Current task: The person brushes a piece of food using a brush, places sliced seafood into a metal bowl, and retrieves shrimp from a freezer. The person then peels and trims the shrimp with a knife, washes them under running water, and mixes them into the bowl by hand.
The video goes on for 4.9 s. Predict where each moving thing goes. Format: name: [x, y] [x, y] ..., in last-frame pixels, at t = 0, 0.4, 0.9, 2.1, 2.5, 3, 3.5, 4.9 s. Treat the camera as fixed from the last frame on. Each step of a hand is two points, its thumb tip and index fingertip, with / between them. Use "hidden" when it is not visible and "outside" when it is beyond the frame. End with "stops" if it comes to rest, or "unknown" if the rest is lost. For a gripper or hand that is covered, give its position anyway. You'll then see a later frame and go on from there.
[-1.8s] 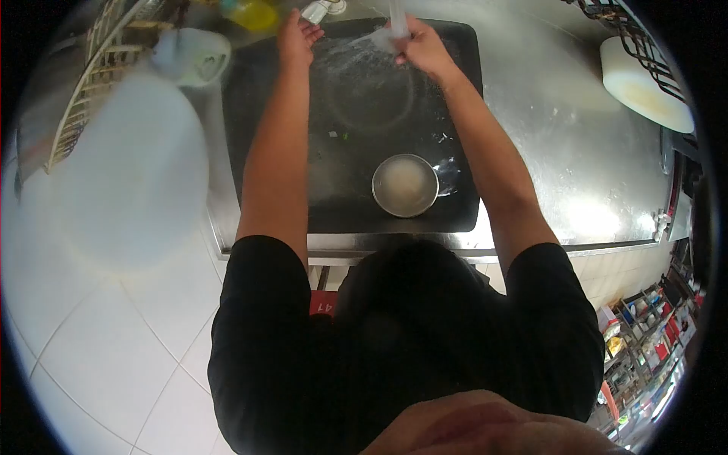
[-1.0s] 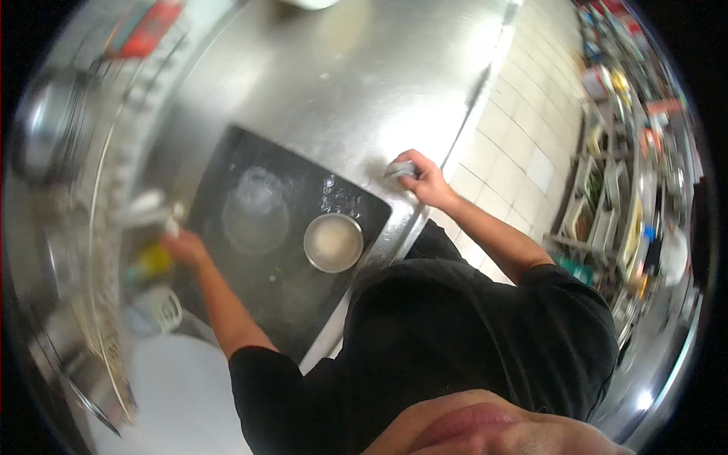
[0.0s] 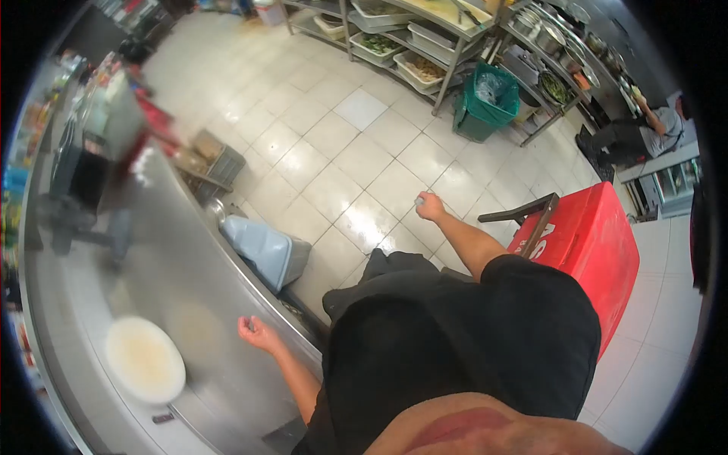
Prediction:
handful of peeled shrimp: [419, 202] [413, 190] [399, 148] hidden outside outside outside outside
left hand: [253, 320]/[242, 319] [248, 232]/[239, 229] [244, 156]/[242, 155] [244, 71]/[244, 73] outside outside outside outside
right hand: [420, 207]/[418, 200] [415, 185]/[418, 179] [399, 145]/[403, 143] outside outside outside outside outside

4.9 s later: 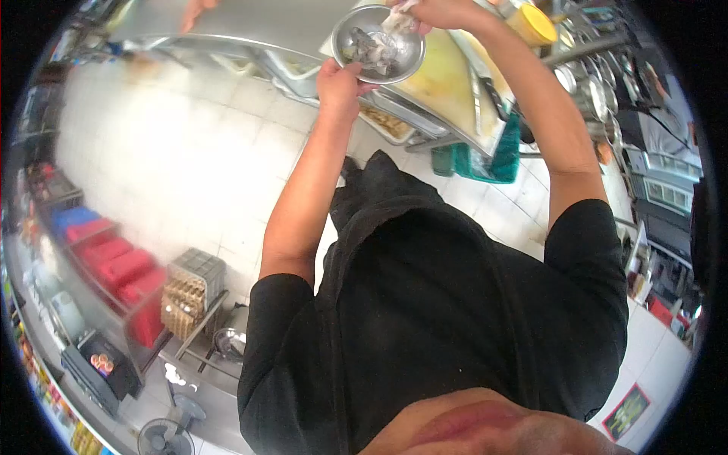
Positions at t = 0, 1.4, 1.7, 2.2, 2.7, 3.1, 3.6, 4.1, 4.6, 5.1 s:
metal bowl of seafood: [379, 44] [547, 102] [546, 99] [522, 81] [325, 74] [198, 94] [112, 159] [86, 172] [75, 239] [80, 281]
handful of peeled shrimp: [370, 50] [552, 98] [550, 95] hidden hidden hidden hidden hidden hidden hidden
white sliced seafood pieces: [399, 20] [530, 102] [530, 100] [509, 78] [334, 79] [202, 94] [113, 164] [92, 171] [77, 238] [81, 280]
left hand: [360, 63]/[357, 59] [549, 106]/[548, 102] [547, 104]/[545, 98] [516, 88]/[513, 82] [316, 95]/[313, 93] [187, 113]/[186, 111] [103, 177]/[104, 178] [78, 187]/[78, 189] [65, 244]/[66, 247] [69, 282]/[71, 284]
right hand: [405, 8]/[396, 7] [611, 102]/[609, 102] [638, 106]/[637, 103] [554, 78]/[547, 70] [328, 66]/[314, 62] [178, 86]/[170, 86] [89, 170]/[88, 175] [66, 173]/[66, 174] [50, 187]/[51, 188] [51, 188]/[51, 188]

